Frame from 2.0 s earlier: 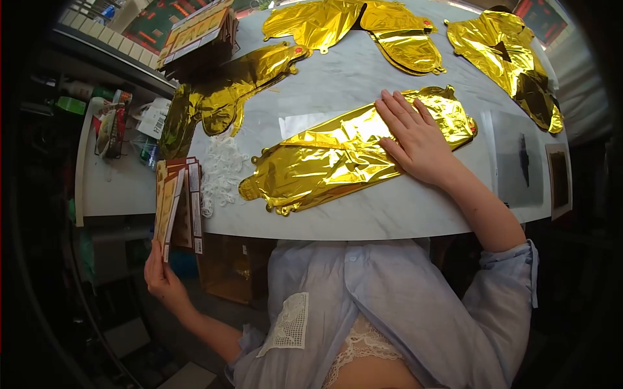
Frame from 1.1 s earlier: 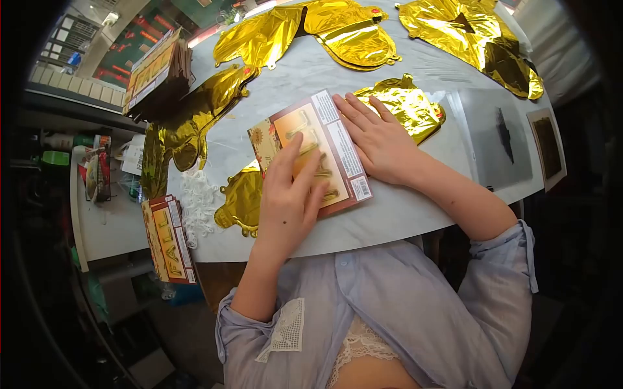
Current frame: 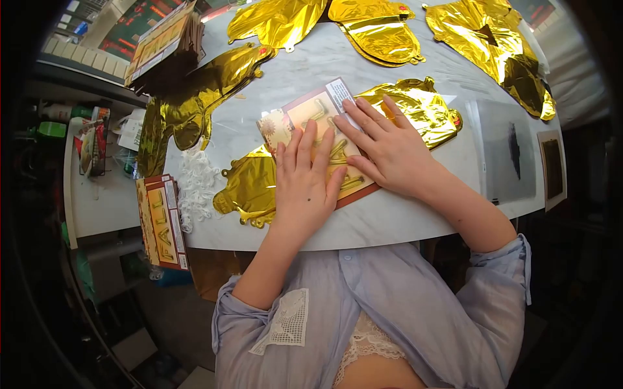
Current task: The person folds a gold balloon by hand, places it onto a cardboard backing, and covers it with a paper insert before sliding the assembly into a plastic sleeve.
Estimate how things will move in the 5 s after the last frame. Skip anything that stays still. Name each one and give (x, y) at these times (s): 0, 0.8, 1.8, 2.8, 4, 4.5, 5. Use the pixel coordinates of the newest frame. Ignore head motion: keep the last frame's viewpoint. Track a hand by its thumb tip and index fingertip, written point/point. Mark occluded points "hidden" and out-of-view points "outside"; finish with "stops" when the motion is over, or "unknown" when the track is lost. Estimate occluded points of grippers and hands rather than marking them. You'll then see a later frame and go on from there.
gold foil balloon: (414, 112) (414, 112) (268, 183) (413, 112) (394, 126) (394, 122) (297, 182)
left hand: (337, 167)/(327, 129) (274, 187)/(258, 155) (255, 206)/(252, 185) (339, 179)/(329, 131) (331, 186)/(318, 139) (331, 189)/(317, 137) (327, 196)/(324, 147)
right hand: (351, 157)/(338, 118) (351, 155)/(340, 116) (355, 150)/(336, 123) (357, 147)/(348, 103) (386, 106)/(390, 86) (389, 104)/(398, 89) (206, 136)/(236, 102)

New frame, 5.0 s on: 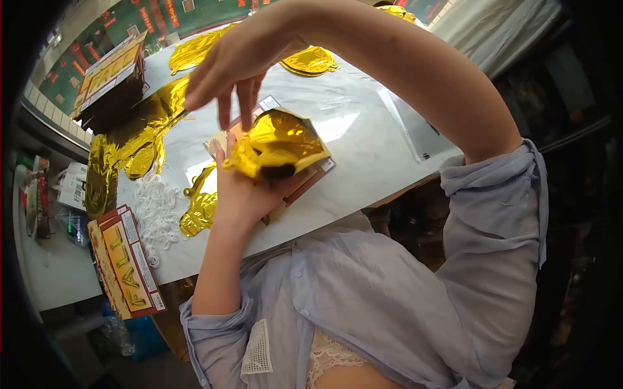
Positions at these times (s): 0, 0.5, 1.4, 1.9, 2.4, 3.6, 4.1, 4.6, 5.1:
gold foil balloon: (277, 146) (270, 153) (331, 104) (331, 94) (272, 145) (240, 166) stops
FALL printed cardboard backing card: (271, 160) (271, 160) (271, 160) (271, 160) (271, 160) (272, 233) (266, 136) (275, 144) (322, 132)
left hand: (287, 187)/(275, 145) (286, 192)/(278, 147) (287, 180)/(268, 139) (288, 180)/(269, 138) (292, 186)/(285, 158) (266, 282)/(268, 255) (280, 217)/(266, 185) (291, 223)/(272, 180) (290, 222)/(262, 179)
right hand: (200, 112)/(208, 101) (302, 172)/(307, 106) (326, 124)/(324, 108) (309, 134)/(305, 120) (299, 134)/(281, 118) (272, 147)/(264, 112) (278, 151)/(260, 125) (298, 102)/(284, 105) (288, 110)/(280, 81)

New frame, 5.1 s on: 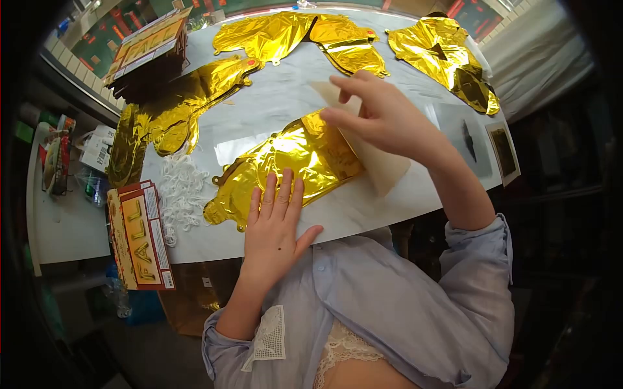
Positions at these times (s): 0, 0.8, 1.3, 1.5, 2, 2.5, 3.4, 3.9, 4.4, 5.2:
gold foil balloon: (287, 167) (287, 167) (287, 167) (262, 184) (256, 191) (263, 180) (303, 157) (302, 160) (304, 158) (318, 149)
FALL printed cardboard backing card: (365, 141) (317, 152) (315, 154) (315, 154) (315, 154) (315, 154) (315, 154) (315, 154) (316, 154) (393, 156)
left hand: (317, 226)/(297, 178) (319, 228)/(292, 176) (217, 261)/(202, 233) (207, 237)/(212, 214) (268, 257)/(255, 236) (274, 211)/(268, 195) (339, 209)/(279, 151) (308, 178)/(289, 148) (310, 179)/(301, 139) (306, 181)/(300, 140)
right hand: (336, 115)/(332, 82) (301, 159)/(284, 130) (300, 164)/(282, 134) stops

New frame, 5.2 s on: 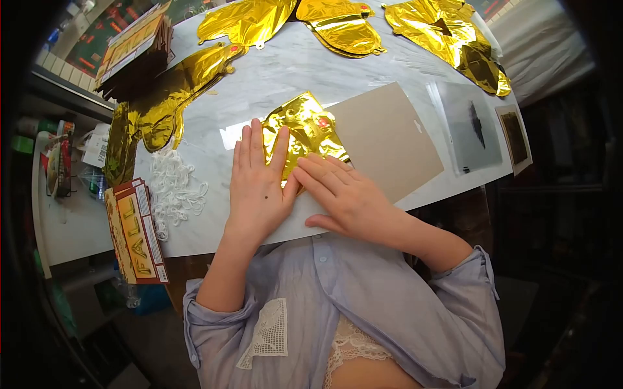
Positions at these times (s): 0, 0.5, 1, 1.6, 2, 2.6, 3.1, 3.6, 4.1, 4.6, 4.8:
gold foil balloon: (302, 136) (313, 200) (317, 176) (309, 178) (310, 182) (315, 188) (319, 187) (394, 173) (421, 162) (397, 164) (397, 164)
FALL printed cardboard backing card: (382, 144) (393, 133) (393, 133) (393, 133) (393, 133) (393, 133) (393, 133) (393, 133) (326, 171) (317, 172) (317, 172)
small white string bundle: hidden hidden hidden hidden hidden hidden hidden hidden (195, 196) (206, 208) (244, 210)
left hand: (292, 171)/(283, 127) (284, 262)/(253, 198) (264, 153)/(278, 148) (245, 148)/(268, 156) (236, 156)/(261, 156) (283, 170)/(282, 157) (248, 170)/(279, 174) (334, 147)/(347, 136) (330, 230)/(333, 194) (213, 219)/(213, 210) (239, 221)/(241, 214)
right hand: (312, 222)/(297, 173) (340, 229)/(327, 220) (363, 151)/(339, 149) (352, 159)/(340, 177) (352, 165)/(347, 182) (365, 148)/(353, 144) (377, 147)/(363, 147) (429, 159)/(425, 146) (454, 154)/(449, 144) (430, 152)/(423, 142) (430, 150)/(425, 142)

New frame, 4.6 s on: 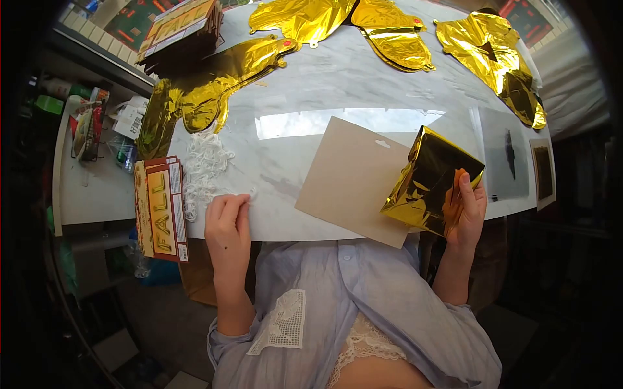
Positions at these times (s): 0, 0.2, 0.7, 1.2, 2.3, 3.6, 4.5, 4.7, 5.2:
gold foil balloon: (433, 183) (434, 183) (434, 182) (442, 184) (369, 184) (357, 186) (355, 183) stops
small white string bundle: (243, 197) (282, 205) (335, 198) (365, 173) hidden hidden hidden hidden hidden
left hand: (247, 208)/(248, 200) (273, 215)/(277, 208) (318, 208)/(331, 199) (342, 207)/(367, 185) (351, 190)/(339, 148) (334, 187)/(327, 147) (334, 202)/(307, 161) (334, 197)/(301, 156) (326, 191)/(306, 151)
right hand: (466, 176)/(460, 165) (466, 175)/(462, 167) (467, 176)/(462, 166) (473, 176)/(468, 164) (385, 152)/(394, 139) (353, 191)/(360, 141) unknown

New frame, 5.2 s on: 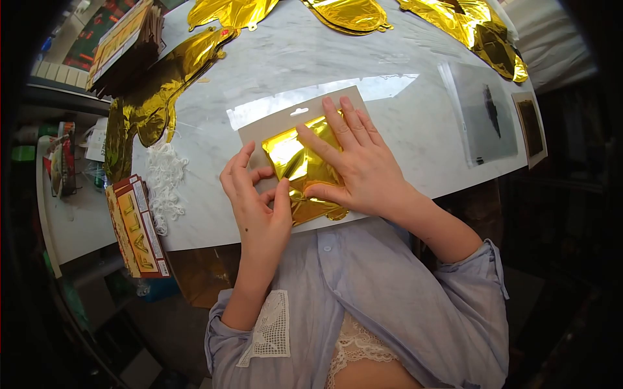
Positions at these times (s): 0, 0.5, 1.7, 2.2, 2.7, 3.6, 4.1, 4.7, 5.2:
left hand: (283, 182)/(252, 144) (280, 181)/(271, 150) (296, 172)/(254, 128) (286, 170)/(247, 126) (280, 170)/(252, 130) (287, 183)/(252, 152) (284, 184)/(235, 145) (285, 182)/(231, 145) (289, 192)/(236, 151)
right hand: (307, 190)/(310, 118) (305, 193)/(305, 127) (305, 191)/(304, 128) (306, 190)/(290, 142) (308, 194)/(280, 164) (307, 193)/(284, 154) (308, 193)/(281, 167) (308, 193)/(277, 167) (306, 192)/(278, 157)

